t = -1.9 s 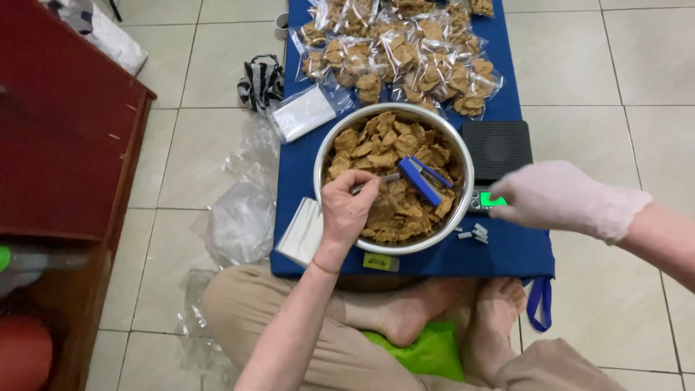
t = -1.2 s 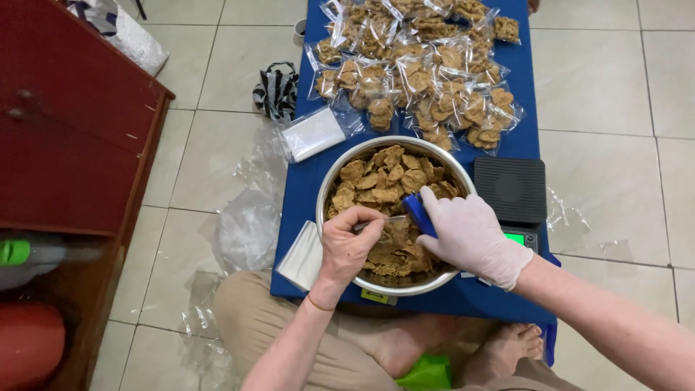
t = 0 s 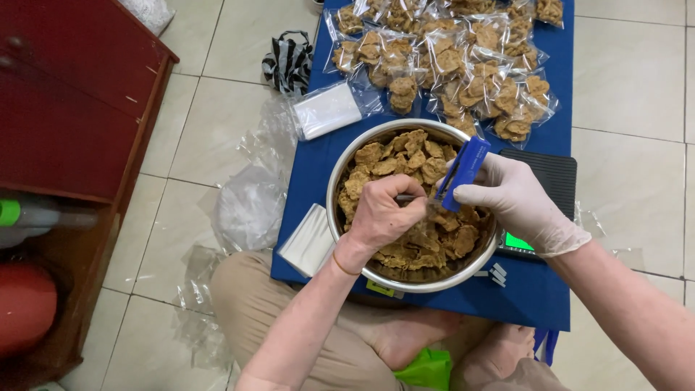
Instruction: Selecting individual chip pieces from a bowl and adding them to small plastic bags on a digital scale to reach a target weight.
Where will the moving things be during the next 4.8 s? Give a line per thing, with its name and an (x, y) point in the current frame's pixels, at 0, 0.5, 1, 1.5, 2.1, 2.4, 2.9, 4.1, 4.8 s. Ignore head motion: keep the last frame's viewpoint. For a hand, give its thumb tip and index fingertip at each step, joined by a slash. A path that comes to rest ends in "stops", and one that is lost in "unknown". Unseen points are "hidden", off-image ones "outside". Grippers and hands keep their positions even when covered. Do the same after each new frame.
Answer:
blue stapler: (462, 174) (455, 174) (453, 175) (453, 174) (458, 163) (463, 160) (461, 163) (443, 166) (466, 145)
small clear bag of chips: (425, 222) (422, 222) (421, 222) (422, 223) (417, 214) (418, 212) (418, 215) (421, 219) (419, 206)
left hand: (427, 197)/(426, 201) (426, 196)/(426, 203) (427, 196)/(426, 202) (427, 197)/(426, 201) (421, 187)/(417, 184) (414, 184)/(411, 181) (413, 186)/(414, 185) (418, 191)/(423, 190) (414, 185)/(413, 180)
right hand: (453, 197)/(448, 166) (445, 199)/(440, 169) (447, 198)/(443, 169) (445, 196)/(440, 168) (442, 185)/(442, 160) (445, 185)/(446, 160) (446, 187)/(447, 160) (431, 188)/(431, 165) (454, 171)/(454, 132)

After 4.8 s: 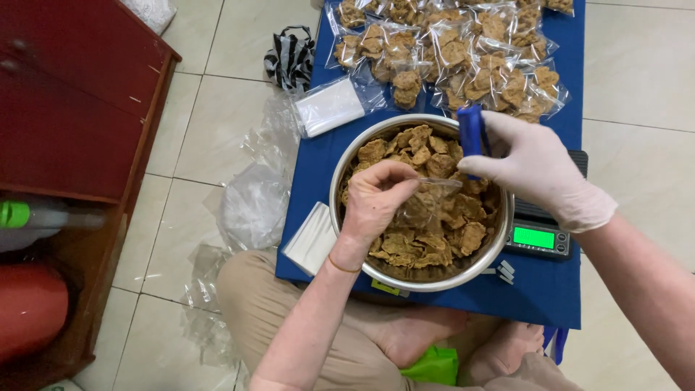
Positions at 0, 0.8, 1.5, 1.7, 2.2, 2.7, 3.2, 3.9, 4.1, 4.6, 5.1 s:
blue stapler: (472, 139) (454, 172) stops
small clear bag of chips: (424, 203) (432, 205) (431, 163) (489, 97) (471, 78) (425, 42) (440, 58) stops
left hand: (419, 181)/(418, 177) (425, 183)/(425, 172) (402, 160)/(399, 143) (417, 177)/(415, 158) (426, 183)/(424, 165) (426, 183)/(424, 164) (422, 180)/(420, 167) (311, 196)/(311, 185) (314, 236)/(296, 223) (312, 242)/(296, 232) (300, 233)/(305, 234)
right hand: (460, 166)/(460, 126) (449, 182)/(443, 176) (433, 184)/(438, 154) (497, 116)/(492, 99) (475, 99)/(484, 80) (428, 51)/(455, 32) (445, 109)/(433, 82) (415, 309)/(398, 242) (415, 311)/(399, 244) (416, 311)/(403, 246) (416, 312)/(404, 247)

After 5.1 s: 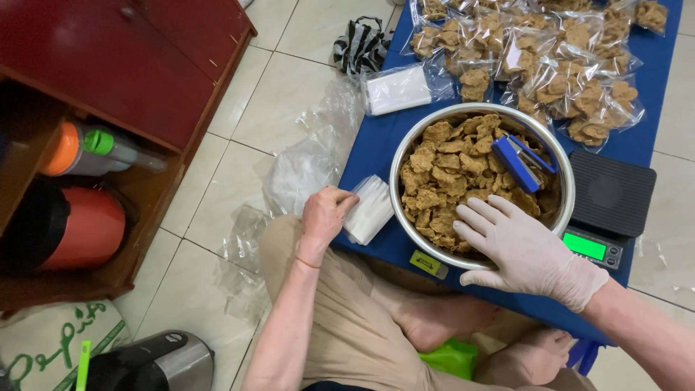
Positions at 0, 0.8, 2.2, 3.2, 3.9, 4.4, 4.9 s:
small clear plastic bag: (367, 204) (438, 209) (503, 182) (439, 158) (452, 171) (472, 177) (482, 188)
left hand: (354, 198)/(357, 201) (420, 190)/(430, 195) (513, 176)/(503, 197) (419, 142)/(418, 164) (437, 156)/(429, 178) (470, 178)/(465, 186) (498, 193)/(488, 188)
right hand: (458, 284)/(456, 224) (480, 218)/(466, 192) (494, 190)/(504, 184) (455, 215)/(459, 213) (459, 231)/(462, 224) (503, 169)/(506, 148) (507, 166)/(502, 152)

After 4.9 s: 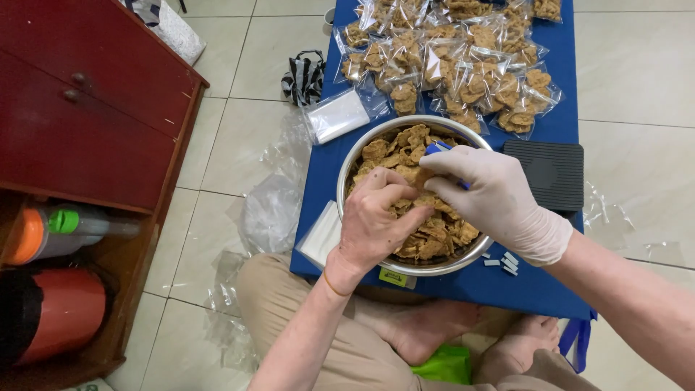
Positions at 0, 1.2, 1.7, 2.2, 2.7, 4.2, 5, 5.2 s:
small clear plastic bag: (410, 201) (409, 211) (382, 182) (396, 186) (413, 195) (415, 199) (385, 170) (385, 170)
brown chip piece: (422, 178) (418, 192) (375, 166) (392, 174) (412, 191) hidden hidden hidden
brown chip piece: hidden hidden hidden (448, 194) (457, 157) (417, 194) hidden hidden
left hand: (426, 203)/(416, 200) (441, 205)/(433, 181) (383, 170)/(381, 160) (404, 180)/(400, 165) (418, 201)/(420, 180) (429, 209)/(428, 194) (395, 178)/(393, 163) (394, 178)/(394, 167)
right hand: (428, 176)/(417, 166) (431, 191)/(416, 174) (446, 220)/(449, 205) (450, 202)/(442, 186) (468, 152)/(462, 145) (425, 189)/(415, 183) (458, 191)/(450, 186) (450, 234)/(476, 220)

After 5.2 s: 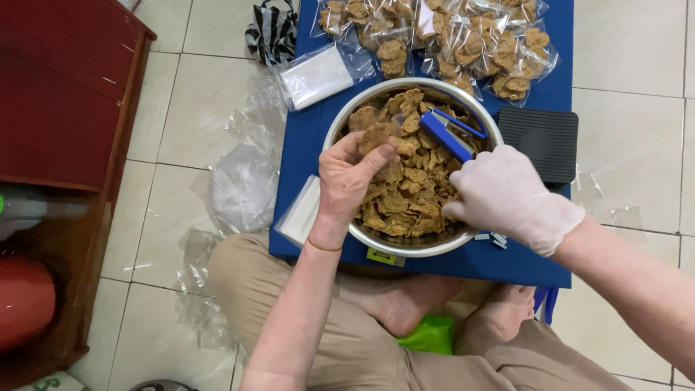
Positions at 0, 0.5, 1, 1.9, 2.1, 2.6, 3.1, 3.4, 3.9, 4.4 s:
small clear plastic bag: (380, 140) (394, 142) (422, 167) (429, 174) (433, 174) (429, 180) (423, 176) (420, 178) (424, 170) (417, 176)
brown chip piece: hidden (450, 189) (448, 145) (458, 162) (459, 158) hidden hidden hidden hidden hidden
left hand: (391, 150)/(390, 136) (405, 162)/(403, 135) (425, 184)/(426, 164) (433, 193)/(430, 167) (435, 193)/(430, 166) (435, 198)/(439, 177) (434, 202)/(437, 186) (431, 200)/(437, 164) (434, 199)/(433, 146) (435, 205)/(418, 192)
right hand: (445, 208)/(471, 194) (453, 195)/(448, 186) (453, 151)/(448, 140) (469, 165)/(465, 159) (472, 159)/(468, 163) (448, 150)/(446, 158) (441, 155)/(423, 140) (450, 151)/(417, 139) (430, 179)/(417, 129) (425, 177)/(406, 118)

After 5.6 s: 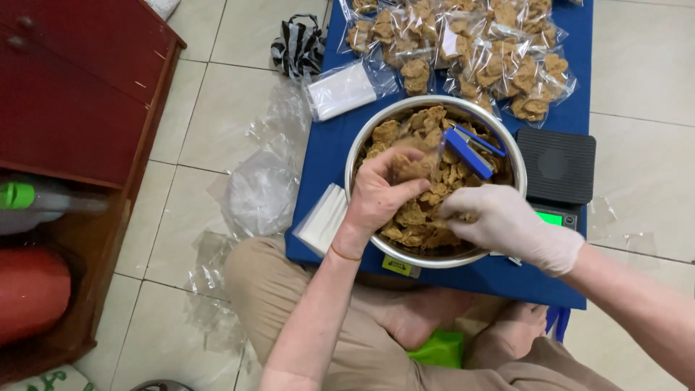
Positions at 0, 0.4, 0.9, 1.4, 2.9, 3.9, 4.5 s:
small clear plastic bag: (417, 163) (438, 175) (440, 179) (439, 184) (405, 155) (437, 201) (437, 184)
brown chip piece: (441, 215) (491, 146) (478, 155) (453, 177) hidden hidden hidden
left hand: (438, 182)/(426, 154) (438, 190)/(440, 165) (433, 193)/(440, 168) (442, 203)/(452, 172) (420, 167)/(407, 144) (447, 220)/(455, 201) (440, 203)/(445, 184)
right hand: (443, 226)/(441, 217) (514, 145)/(506, 131) (503, 150)/(488, 143) (466, 166)/(465, 164) (448, 185)/(445, 186) (457, 205)/(456, 209) (463, 190)/(457, 174)

